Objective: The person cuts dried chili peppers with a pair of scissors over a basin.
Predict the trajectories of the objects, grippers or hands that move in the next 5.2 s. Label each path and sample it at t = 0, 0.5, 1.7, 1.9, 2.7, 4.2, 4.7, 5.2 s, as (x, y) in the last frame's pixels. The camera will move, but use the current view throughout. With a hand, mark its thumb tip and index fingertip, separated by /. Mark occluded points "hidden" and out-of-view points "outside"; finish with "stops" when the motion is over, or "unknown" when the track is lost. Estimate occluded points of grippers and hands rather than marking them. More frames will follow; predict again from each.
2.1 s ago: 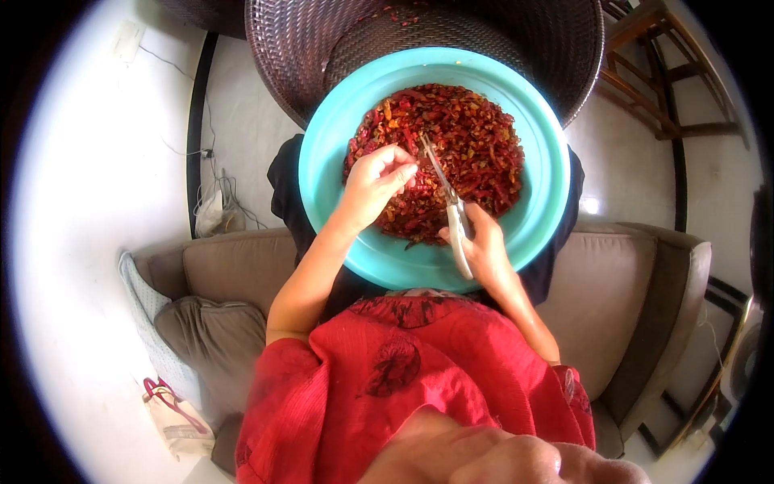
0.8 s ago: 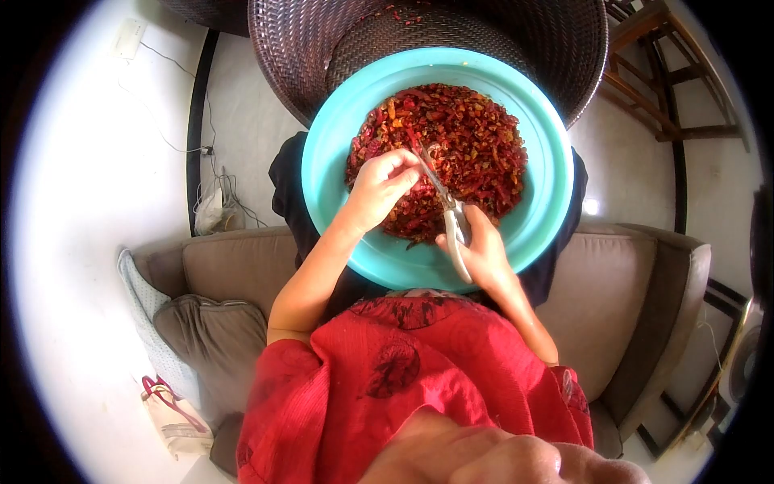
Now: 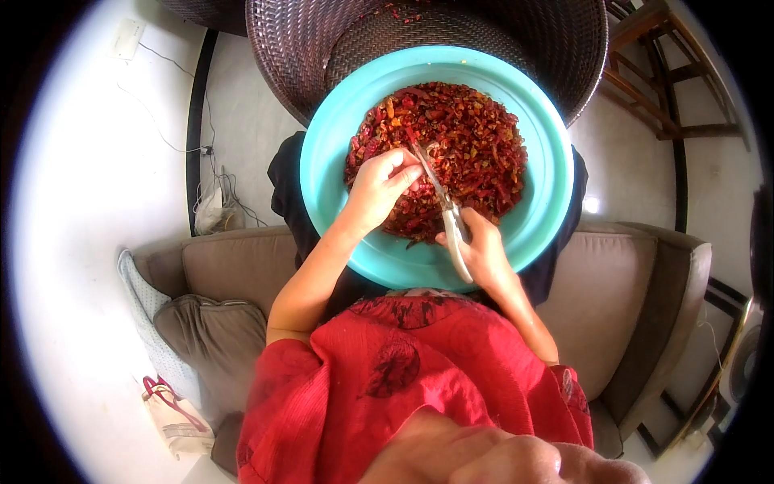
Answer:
scissors with white-grey handles: (447, 206) (447, 206) (482, 192) (469, 196) (449, 204) stops
handful of dried red chili peppers: (412, 168) (410, 162) (395, 149) (403, 159) (408, 167) stops
left hand: (420, 169)/(421, 172) (415, 169)/(420, 173) (395, 155)/(397, 140) (397, 166)/(399, 151) (416, 175)/(409, 174) (417, 173)/(412, 172) (417, 174)/(409, 174) (421, 176)/(418, 172)
right hand: (435, 237)/(454, 224) (437, 236)/(454, 226) (471, 215)/(468, 212) (458, 222)/(459, 218) (438, 238)/(456, 223) (439, 236)/(461, 209) (436, 235)/(455, 225) (437, 235)/(459, 222)

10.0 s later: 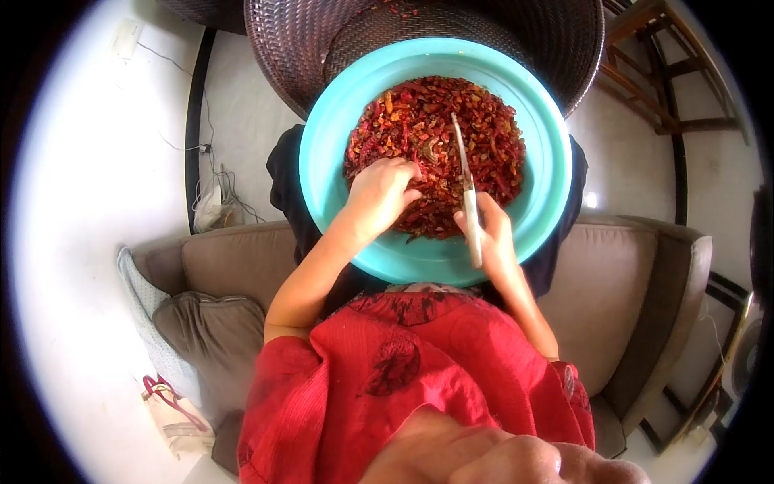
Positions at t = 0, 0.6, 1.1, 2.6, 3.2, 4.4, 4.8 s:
scissors with white-grey handles: (468, 188) (447, 194) (447, 198) (445, 193) stops
handful of dried red chili peppers: (415, 180) (413, 163) (413, 161) (405, 154) stops
left hand: (418, 194)/(414, 179) (419, 168)/(420, 162) (418, 167)/(421, 163) (404, 160)/(403, 153) (408, 164)/(410, 155) stops
right hand: (452, 217)/(464, 214) (437, 229)/(457, 205) (437, 228)/(451, 218) (435, 222)/(454, 213) (427, 222)/(447, 207) (431, 224)/(448, 216) (431, 226)/(450, 202)

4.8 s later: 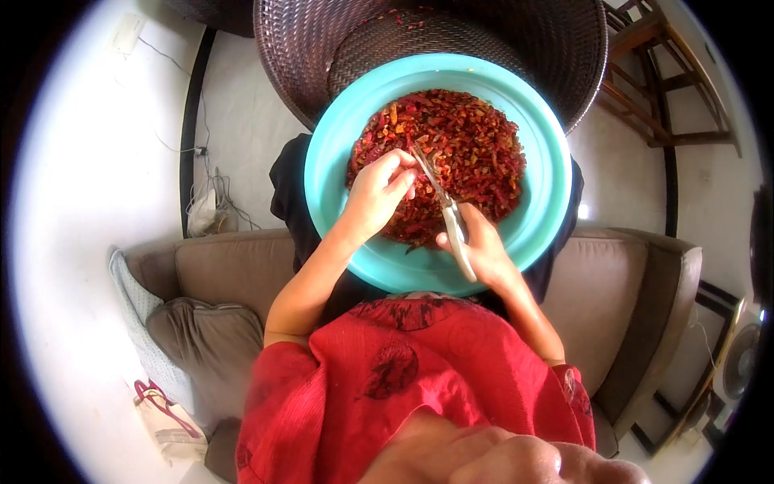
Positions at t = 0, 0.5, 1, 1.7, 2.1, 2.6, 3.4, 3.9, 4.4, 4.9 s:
scissors with white-grey handles: (446, 203) (442, 205) (445, 204) (443, 206) (443, 209) (443, 206) (444, 207) (443, 207) (456, 225) (464, 243)
handful of dried red chili peppers: (410, 168) (407, 164) (412, 169) (410, 167) (408, 167) (410, 171) (408, 166) (404, 167) (396, 148) (393, 148)
left hand: (414, 173)/(415, 173) (410, 171)/(407, 170) (417, 175)/(417, 173) (407, 175)/(414, 172) (407, 177)/(406, 181) (412, 181)/(415, 181) (405, 172)/(403, 171) (407, 174)/(406, 168) (397, 142)/(391, 142) (395, 155)/(399, 151)
right hand: (435, 239)/(452, 215) (433, 235)/(451, 229) (435, 239)/(455, 217) (434, 241)/(457, 216) (433, 238)/(450, 230) (434, 238)/(455, 225) (435, 237)/(453, 225) (436, 236)/(454, 226) (443, 253)/(452, 248) (450, 270)/(456, 265)

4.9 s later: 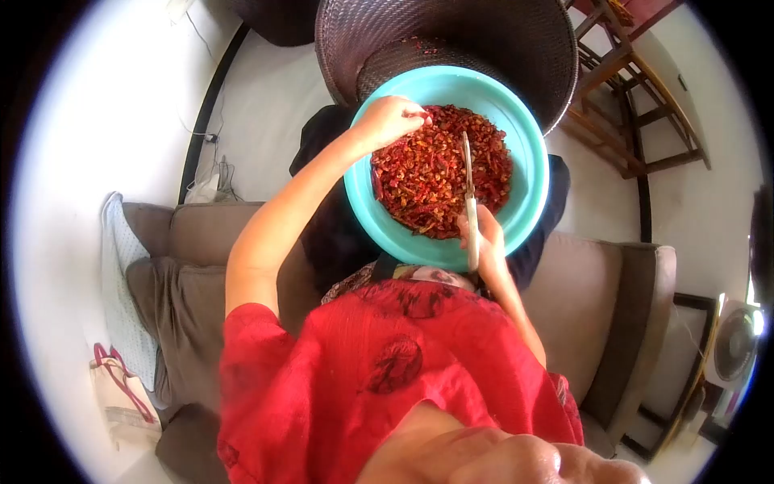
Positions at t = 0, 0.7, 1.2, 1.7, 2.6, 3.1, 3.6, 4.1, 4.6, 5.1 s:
scissors with white-grey handles: (470, 197) (469, 196) (481, 179) (476, 178) (503, 161) (494, 164) (490, 160) (497, 152) (493, 160) (468, 178)
handful of dried red chili peppers: (422, 117) (409, 174) (416, 128) (428, 134) (448, 160) (459, 173) (464, 168) (468, 164) (447, 141) (444, 142)
left hand: (424, 121)/(425, 122) (396, 186)/(396, 183) (409, 133)/(407, 133) (424, 138)/(424, 132) (448, 168)/(446, 156) (453, 179)/(457, 173) (459, 166)/(460, 157) (465, 177)/(465, 159) (448, 146)/(444, 136) (446, 149)/(445, 142)
right hand: (459, 217)/(462, 221) (461, 220)/(462, 218) (475, 197)/(469, 198) (470, 195)/(466, 200) (475, 181)/(484, 163) (467, 177)/(477, 167) (464, 176)/(472, 169) (472, 167)/(478, 164) (476, 177)/(477, 174) (458, 198)/(475, 195)

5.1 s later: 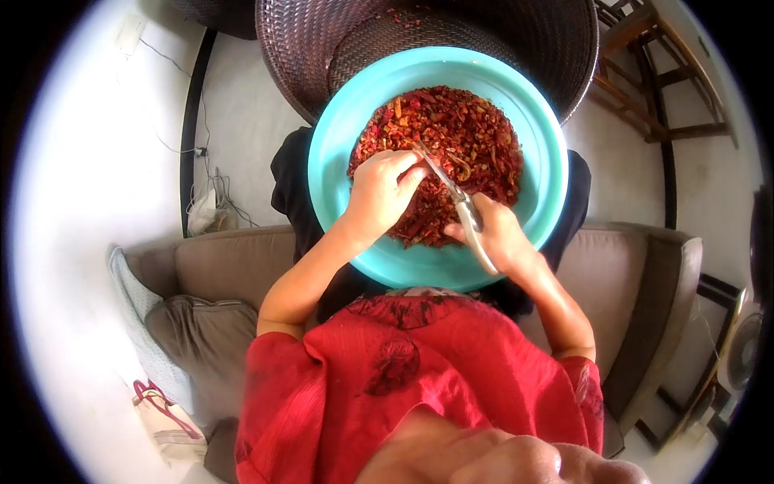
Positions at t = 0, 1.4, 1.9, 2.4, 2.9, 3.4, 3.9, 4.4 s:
left hand: (425, 172)/(423, 162) (421, 173)/(419, 169) (420, 170)/(416, 166) (420, 168)/(421, 166) (417, 170)/(416, 171) (415, 173)/(420, 178) (412, 165)/(419, 167) (411, 171)/(407, 171)
right hand: (446, 231)/(471, 217) (449, 223)/(470, 214) (452, 218)/(473, 220) (451, 222)/(471, 208) (457, 211)/(472, 216) (464, 217)/(472, 216) (451, 219)/(474, 206) (461, 216)/(474, 213)

